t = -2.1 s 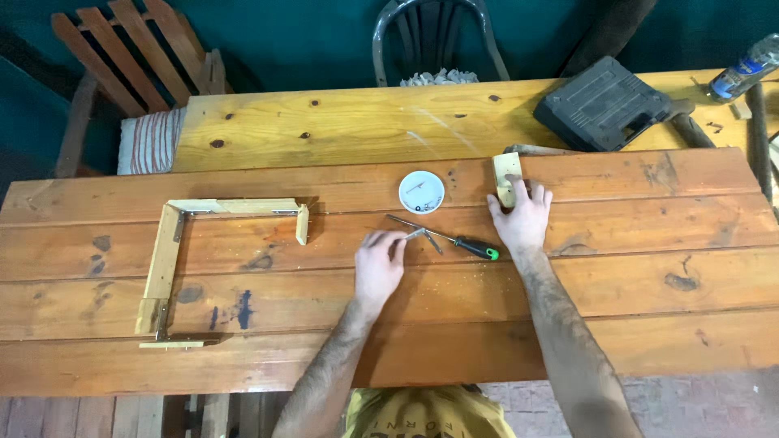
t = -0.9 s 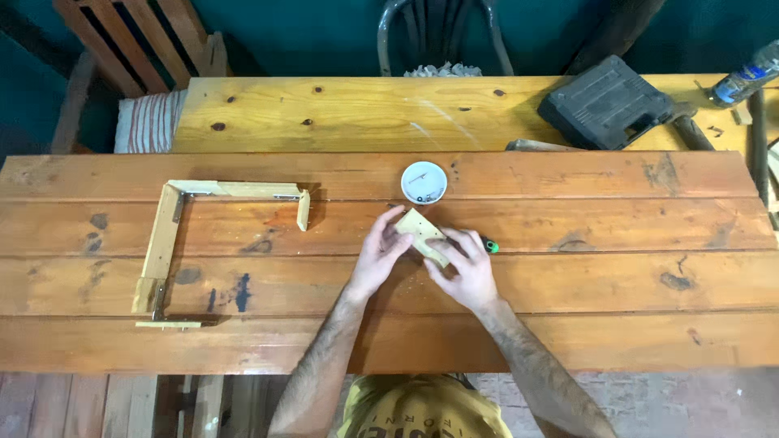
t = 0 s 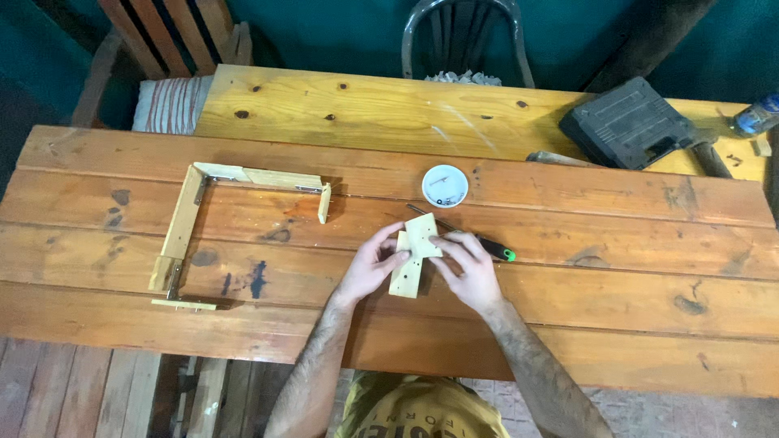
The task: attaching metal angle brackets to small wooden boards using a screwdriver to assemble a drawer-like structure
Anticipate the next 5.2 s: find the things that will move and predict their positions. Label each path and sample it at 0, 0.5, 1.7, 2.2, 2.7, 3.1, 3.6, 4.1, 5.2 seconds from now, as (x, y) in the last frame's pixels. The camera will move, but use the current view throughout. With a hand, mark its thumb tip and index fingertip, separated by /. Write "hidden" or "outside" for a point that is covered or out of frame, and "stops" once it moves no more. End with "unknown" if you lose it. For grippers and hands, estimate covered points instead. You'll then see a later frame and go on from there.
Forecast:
short square wooden board: (422, 235) (429, 232) (389, 232) (392, 233) (386, 229) (381, 227) (381, 227) (381, 227) hidden
left hand: (408, 254)/(403, 222) (396, 251)/(396, 229) (385, 240)/(377, 214) (390, 225)/(385, 205) (428, 203)/(431, 197) (434, 193)/(437, 194) (446, 196)/(446, 195) (459, 197)/(463, 190) (419, 227)/(421, 224)
right hand: (433, 257)/(431, 241) (439, 244)/(447, 232) (446, 230)/(442, 227) (462, 209)/(458, 200) (456, 201)/(452, 194) (451, 194)/(450, 196) (458, 179)/(458, 173) (473, 189)/(471, 181) (441, 251)/(437, 244)

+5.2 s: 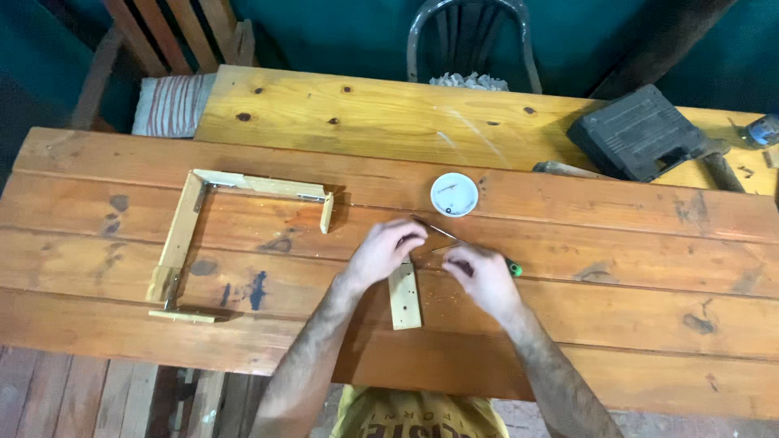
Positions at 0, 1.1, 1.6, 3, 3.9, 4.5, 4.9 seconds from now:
long wooden board with holes: (404, 296) (404, 296) (404, 296) (390, 297) (389, 303) stops
metal angle bracket: (447, 248) (438, 267) (404, 270) (403, 273) stops
left hand: (425, 241)/(427, 239) (378, 255)/(389, 252) (368, 245)/(373, 240) (385, 262)/(391, 257) (388, 264)/(391, 259) (399, 269)/(405, 266) (397, 272)/(402, 268)
right hand: (446, 265)/(443, 258) (440, 256)/(441, 254) (405, 260)/(405, 256) stops

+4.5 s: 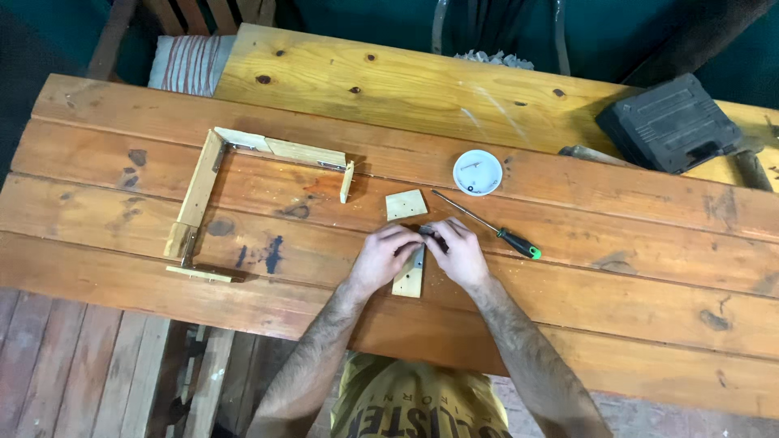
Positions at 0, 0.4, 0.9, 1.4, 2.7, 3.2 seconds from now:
left hand: (419, 243)/(425, 240) (417, 245)/(423, 242) (417, 248)/(420, 247) (419, 247)/(424, 248) (421, 247)/(427, 243) (423, 276)/(397, 236)

